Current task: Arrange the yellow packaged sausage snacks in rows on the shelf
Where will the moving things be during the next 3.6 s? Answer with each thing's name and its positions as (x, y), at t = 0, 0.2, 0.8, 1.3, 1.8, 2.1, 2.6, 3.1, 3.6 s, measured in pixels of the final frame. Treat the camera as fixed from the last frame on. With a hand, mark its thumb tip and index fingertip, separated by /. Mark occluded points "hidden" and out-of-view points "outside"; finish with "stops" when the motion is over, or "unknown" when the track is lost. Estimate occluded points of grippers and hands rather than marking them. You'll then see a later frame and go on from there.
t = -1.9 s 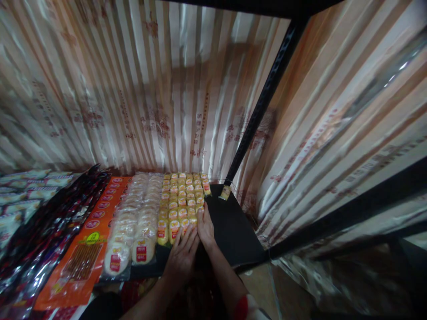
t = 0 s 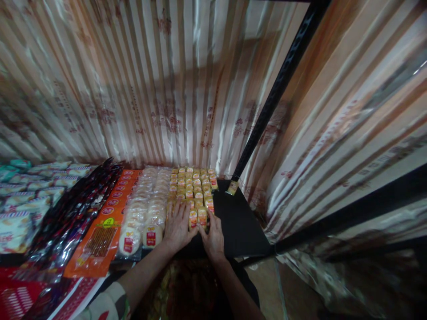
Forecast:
left hand: (198, 225)/(191, 204) (196, 225)/(192, 204) (192, 216)/(191, 201) (193, 217)/(191, 203) (204, 231)/(209, 218) stops
right hand: (201, 222)/(207, 209) (201, 223)/(207, 209) (201, 222)/(207, 209) (202, 220)/(206, 208) (207, 225)/(205, 212) (216, 206)/(221, 198) (211, 196)/(211, 190) (213, 193)/(211, 188) (217, 197)/(215, 192)

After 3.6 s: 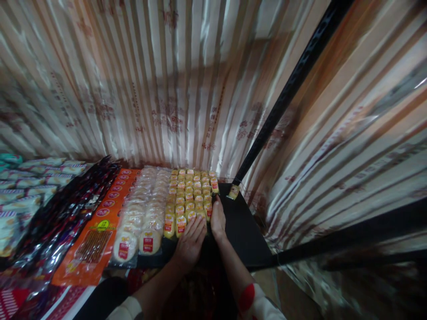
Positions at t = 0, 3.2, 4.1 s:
yellow packaged sausage snack: hidden (192, 297) (210, 290)
left hand: (202, 238)/(208, 228) (190, 303)/(187, 294) (207, 305)/(206, 290)
right hand: (218, 203)/(216, 196) (193, 279)/(191, 274) (213, 267)/(210, 271)

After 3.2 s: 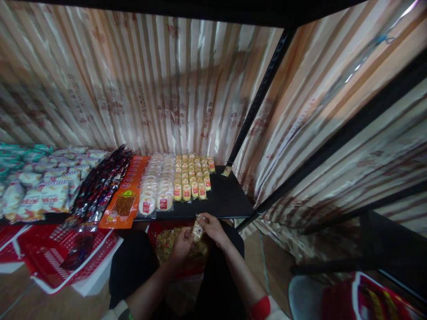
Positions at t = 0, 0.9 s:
yellow packaged sausage snack: (197, 231) (209, 223)
left hand: (197, 234)/(194, 231) (207, 230)/(207, 223)
right hand: (198, 220)/(196, 220) (211, 209)/(209, 215)

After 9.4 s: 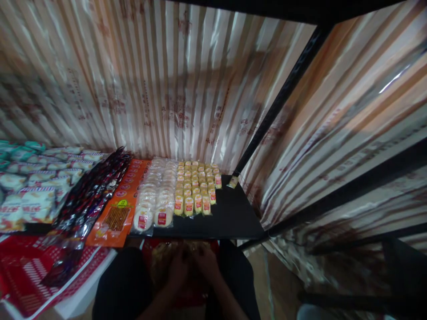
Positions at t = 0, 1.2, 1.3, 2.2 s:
yellow packaged sausage snack: hidden (215, 240) (217, 237) (226, 219)
left hand: (188, 258)/(190, 246) (213, 245)/(211, 238) (216, 243)/(214, 237) (224, 220)/(221, 211)
right hand: (195, 248)/(192, 248) (225, 238)/(219, 248) (225, 238)/(221, 234) (228, 226)/(228, 219)

